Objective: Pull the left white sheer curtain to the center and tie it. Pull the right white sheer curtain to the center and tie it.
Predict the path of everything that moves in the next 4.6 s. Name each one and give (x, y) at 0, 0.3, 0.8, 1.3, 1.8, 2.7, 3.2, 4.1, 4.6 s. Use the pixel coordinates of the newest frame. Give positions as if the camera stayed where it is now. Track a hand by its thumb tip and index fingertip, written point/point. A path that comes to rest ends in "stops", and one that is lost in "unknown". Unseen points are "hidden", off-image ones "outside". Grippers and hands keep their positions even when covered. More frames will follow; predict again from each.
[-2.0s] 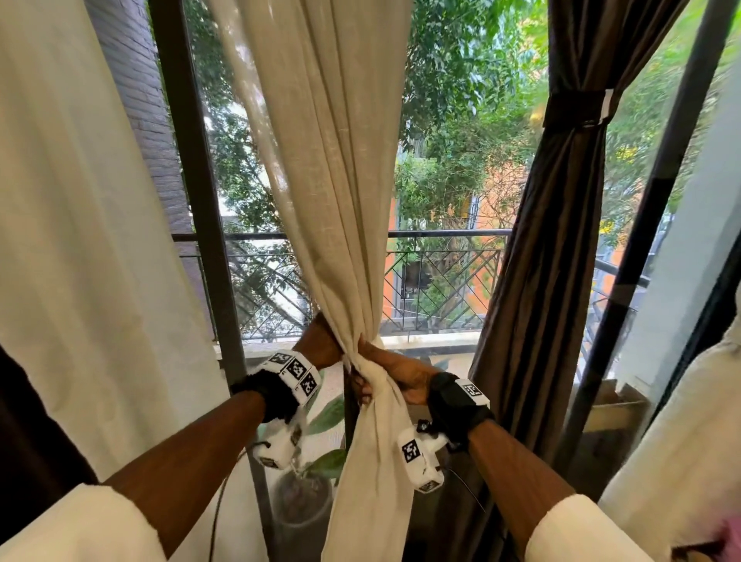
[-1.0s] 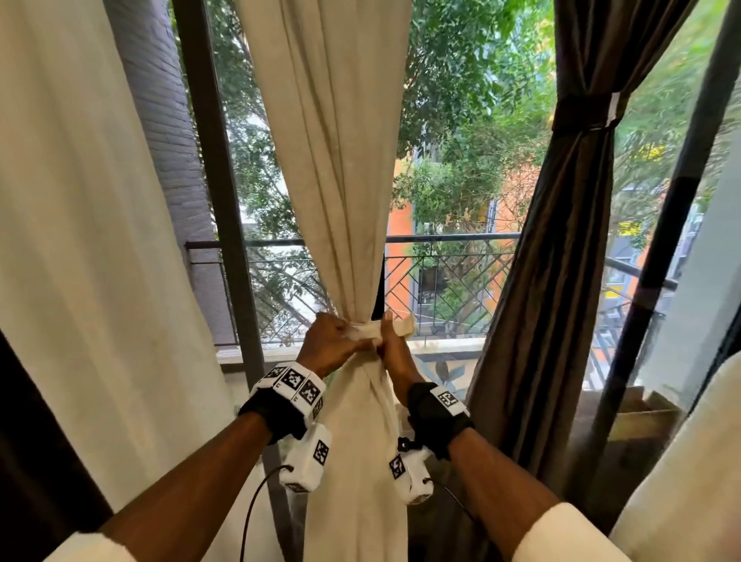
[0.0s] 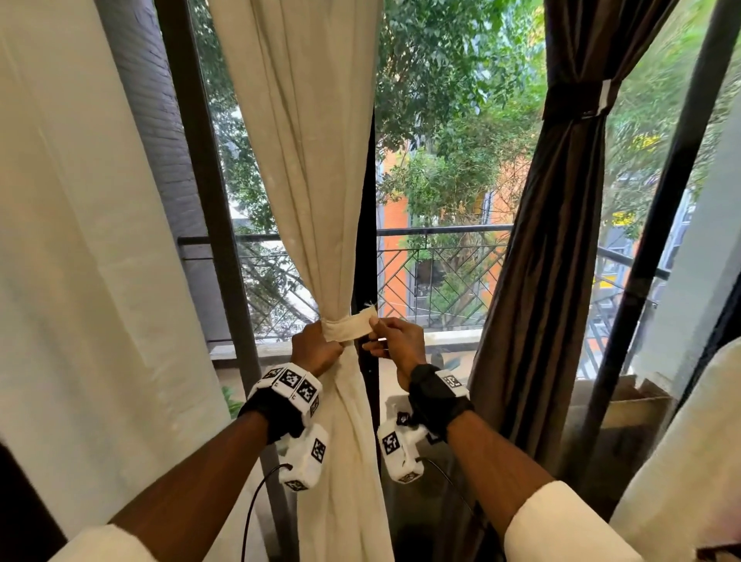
white sheer curtain: (328, 269) (334, 271) (339, 274) (347, 272) (336, 266) (340, 247) stops
white sheer curtain: (93, 301) (93, 301) (93, 301) (93, 301) (93, 301) outside outside outside outside
left hand: (353, 346)/(339, 331) (349, 359)/(346, 338) (357, 360)/(346, 335) (369, 356)/(349, 342) (338, 329)/(319, 312) (71, 363)/(76, 358) (75, 337)/(70, 353) (102, 320)/(97, 320) (89, 324)/(72, 304)
right hand: (375, 320)/(372, 328) (367, 349)/(368, 354) (362, 347)/(366, 350) (353, 359)/(356, 344) (354, 327)/(360, 314) (118, 376)/(146, 381) (169, 306)/(207, 305) (184, 328)/(194, 321) (172, 350)/(129, 291)

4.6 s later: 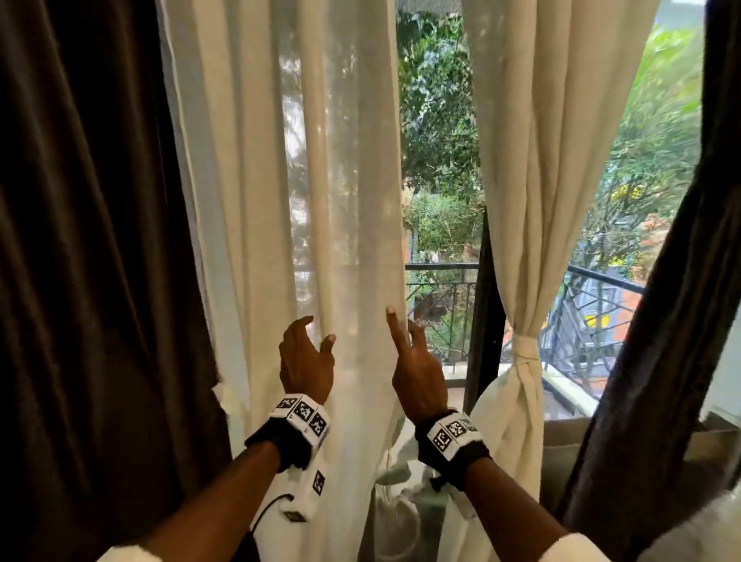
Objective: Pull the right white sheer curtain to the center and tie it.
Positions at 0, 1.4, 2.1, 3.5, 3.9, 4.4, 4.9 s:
white sheer curtain: (310, 278) (311, 271) (325, 270) (329, 278) (323, 275) (317, 282) (310, 290)
left hand: (333, 336)/(312, 319) (343, 315)/(343, 316) (331, 315)/(312, 297) (317, 313)/(263, 302) (333, 327)/(340, 320) (297, 298)/(276, 297) (333, 341)/(335, 341)
right hand: (407, 361)/(391, 308) (372, 329)/(378, 333) (395, 335)/(401, 313) (385, 339)/(389, 316) (378, 332)/(382, 307) (377, 333)/(379, 309) (342, 321)/(346, 316)

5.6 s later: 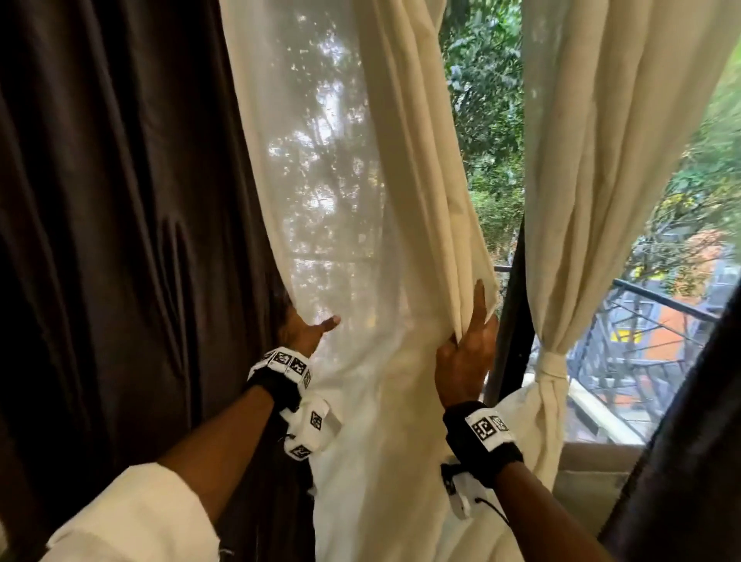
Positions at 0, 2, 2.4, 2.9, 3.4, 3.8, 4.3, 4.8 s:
white sheer curtain: (388, 278) (364, 286) (351, 288) (327, 294) (339, 303) (335, 299) (329, 310) (336, 312)
left hand: (342, 315)/(295, 306) (382, 404)/(380, 387) (367, 429)/(366, 417) (361, 382)/(353, 423) (364, 385)/(355, 402) (358, 393)/(344, 411) (358, 398)/(345, 416) (354, 388)/(349, 409)
right hand: (456, 346)/(483, 286) (344, 379)/(360, 383) (335, 403)/(352, 406) (336, 435)/(353, 427) (336, 446)/(352, 432) (333, 442)/(347, 430) (335, 438)/(342, 430) (335, 437)/(347, 417)

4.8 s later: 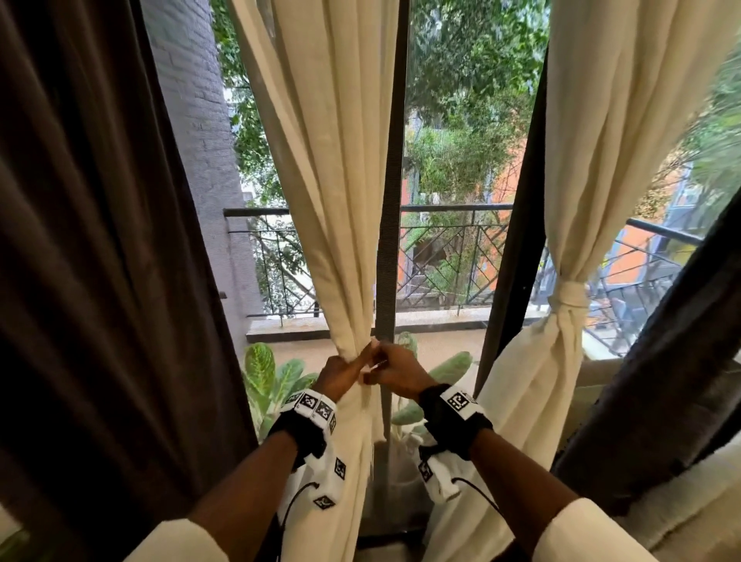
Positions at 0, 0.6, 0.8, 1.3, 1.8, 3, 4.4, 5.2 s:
white sheer curtain: (343, 261) (362, 257) (363, 260) (363, 257) (366, 258) (363, 249) (362, 257) (365, 232)
left hand: (374, 336)/(366, 357) (348, 363)/(337, 363) (340, 351)/(332, 356) (360, 358)/(356, 358) (368, 353)/(353, 349) (380, 345)/(366, 351) (353, 340)/(353, 324) (411, 300)/(398, 329)
right hand: (359, 385)/(367, 365) (366, 360)/(368, 346) (370, 364)/(367, 345) (362, 362)/(371, 344) (364, 359)/(371, 342) (360, 347)/(362, 342) (379, 371)/(371, 384) (358, 332)/(363, 336)

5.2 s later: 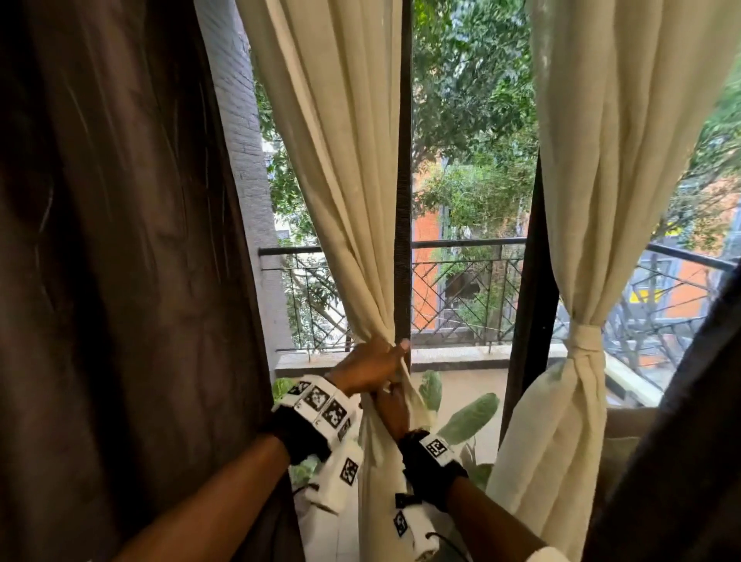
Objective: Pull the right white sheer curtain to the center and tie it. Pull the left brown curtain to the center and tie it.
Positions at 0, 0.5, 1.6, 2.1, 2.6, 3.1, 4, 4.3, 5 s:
white sheer curtain: (364, 278) (353, 281) (335, 293) (334, 295) (343, 294) (354, 297) (337, 312) stops
dark brown curtain: (127, 290) (127, 290) (127, 290) (127, 290) (127, 290) (127, 290) (127, 290) (127, 290) outside
left hand: (409, 344)/(397, 372) (378, 369)/(357, 366) (365, 395)/(347, 377) (360, 395)/(350, 382) (371, 404)/(358, 393) (372, 397)/(363, 394) (307, 367)/(319, 372) (128, 409)/(124, 409) (183, 360)/(159, 348)
right hand: (361, 374)/(368, 377) (384, 356)/(363, 372) (397, 370)/(393, 373) (369, 412)/(368, 405) (348, 414)/(352, 403) (363, 418)/(361, 402) (314, 382)/(324, 382) (194, 404)/(237, 412) (195, 373)/(211, 361)

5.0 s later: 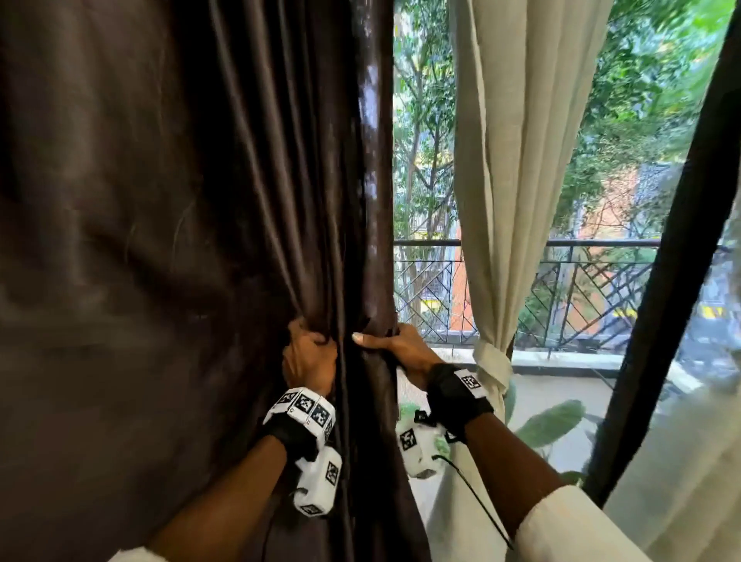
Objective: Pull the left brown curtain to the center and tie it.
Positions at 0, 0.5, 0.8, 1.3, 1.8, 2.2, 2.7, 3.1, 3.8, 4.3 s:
dark brown curtain: (232, 278) (243, 266) (209, 265) (194, 271) (201, 274) (195, 276) (195, 277) (183, 272) (159, 276) (187, 267)
left hand: (332, 334)/(307, 321) (289, 322)/(278, 324) (320, 356)/(315, 333) (275, 363)/(278, 337) (315, 348)/(317, 343) (317, 347)/(315, 347) (294, 331)/(292, 342) (308, 360)/(300, 359) (259, 333)/(177, 317) (292, 337)/(280, 339)
right hand: (354, 347)/(358, 337) (384, 306)/(407, 308) (337, 336)/(346, 324) (330, 346)/(338, 343) (354, 312)/(316, 317) (328, 313)/(372, 310) (339, 346)/(354, 324) (323, 345)/(344, 325) (332, 346)/(331, 336) (312, 337)/(317, 324)

